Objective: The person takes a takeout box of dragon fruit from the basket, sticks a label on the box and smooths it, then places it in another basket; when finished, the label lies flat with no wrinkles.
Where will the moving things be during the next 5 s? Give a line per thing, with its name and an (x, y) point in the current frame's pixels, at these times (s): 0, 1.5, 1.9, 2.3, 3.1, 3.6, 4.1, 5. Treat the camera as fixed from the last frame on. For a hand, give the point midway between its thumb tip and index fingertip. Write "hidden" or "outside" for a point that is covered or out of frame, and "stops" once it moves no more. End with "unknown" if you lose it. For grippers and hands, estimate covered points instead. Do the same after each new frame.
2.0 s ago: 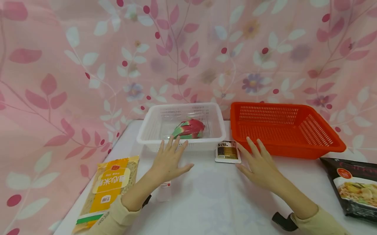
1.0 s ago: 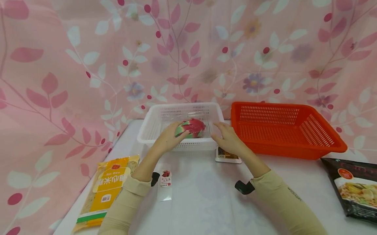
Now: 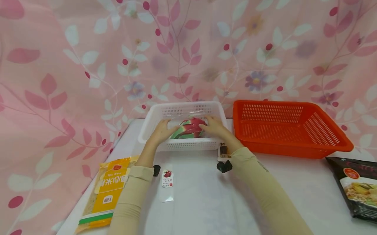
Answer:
clear takeout box of dragon fruit: (188, 127) (187, 126) (185, 125) (186, 122) (188, 117) (193, 122) (201, 131) (221, 158)
left hand: (173, 122) (174, 123) (172, 120) (170, 117) (172, 112) (175, 118) (181, 132) (199, 166)
right hand: (200, 121) (198, 121) (197, 119) (198, 114) (204, 108) (210, 114) (219, 125) (241, 156)

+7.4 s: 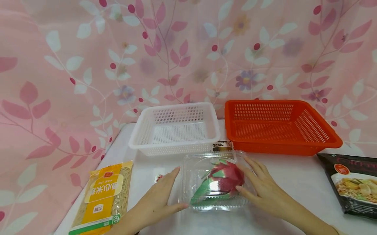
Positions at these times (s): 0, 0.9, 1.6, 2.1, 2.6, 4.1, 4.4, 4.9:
dragon fruit label sticker: (159, 179) (159, 179) (162, 186) (163, 189) (163, 189) (189, 202) (192, 208) (189, 215)
white label backing paper: (159, 199) (159, 199) (161, 203) (162, 205) (162, 207) (187, 192) (187, 193) (183, 194)
left hand: (182, 186) (161, 186) (161, 189) (164, 191) (164, 190) (192, 195) (194, 196) (195, 206)
right hand: (235, 177) (235, 176) (233, 179) (233, 181) (231, 182) (192, 203) stops

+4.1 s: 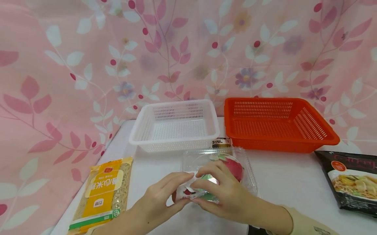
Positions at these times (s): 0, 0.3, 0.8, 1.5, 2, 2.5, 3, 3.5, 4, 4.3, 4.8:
dragon fruit label sticker: (188, 192) (191, 197) (190, 203) (198, 211) (207, 197) (212, 188) (214, 186) (216, 179) (217, 170) (216, 168) (216, 166)
white label backing paper: (186, 185) (186, 186) (182, 187) (178, 186) (159, 169) (157, 171) (163, 173) (157, 182) (152, 177) stops
left hand: (191, 189) (194, 190) (194, 200) (187, 191) (168, 175) (158, 173) (156, 168) (147, 170) (165, 164) (190, 173) (211, 177)
right hand: (191, 196) (193, 195) (192, 195) (198, 201) (205, 194) (210, 189) (213, 186) (216, 180) (216, 171) (214, 169) (216, 165)

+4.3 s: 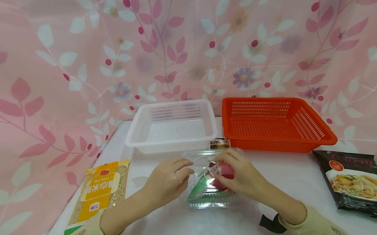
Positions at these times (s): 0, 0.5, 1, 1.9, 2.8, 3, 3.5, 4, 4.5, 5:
left hand: (188, 176) (209, 179) (211, 181) (211, 178) (217, 182) (225, 189) (224, 191) (209, 186) (192, 174) (195, 172)
right hand: (213, 172) (214, 167) (216, 164) (213, 162) (212, 160) (213, 161) (219, 166) (228, 173) stops

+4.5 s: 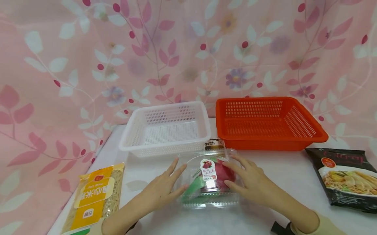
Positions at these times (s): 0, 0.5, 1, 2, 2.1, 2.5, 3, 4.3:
clear takeout box of dragon fruit: (210, 178) (209, 178) (209, 178) (214, 169) (216, 166) (227, 143) (240, 123) (257, 115)
dragon fruit label sticker: (208, 170) (208, 169) (208, 170) (216, 160) (218, 156) (228, 136) (240, 115) (260, 106)
left hand: (186, 176) (189, 174) (190, 175) (195, 166) (196, 162) (205, 140) (219, 119) (245, 107)
right hand: (223, 173) (222, 172) (222, 173) (232, 164) (234, 162) (245, 142) (261, 116) (276, 102)

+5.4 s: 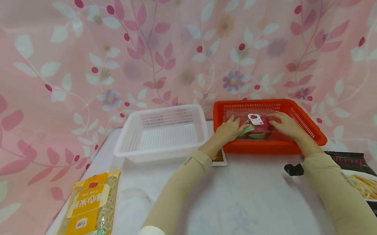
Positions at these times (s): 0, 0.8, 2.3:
left hand: (244, 122) (242, 124) (229, 128)

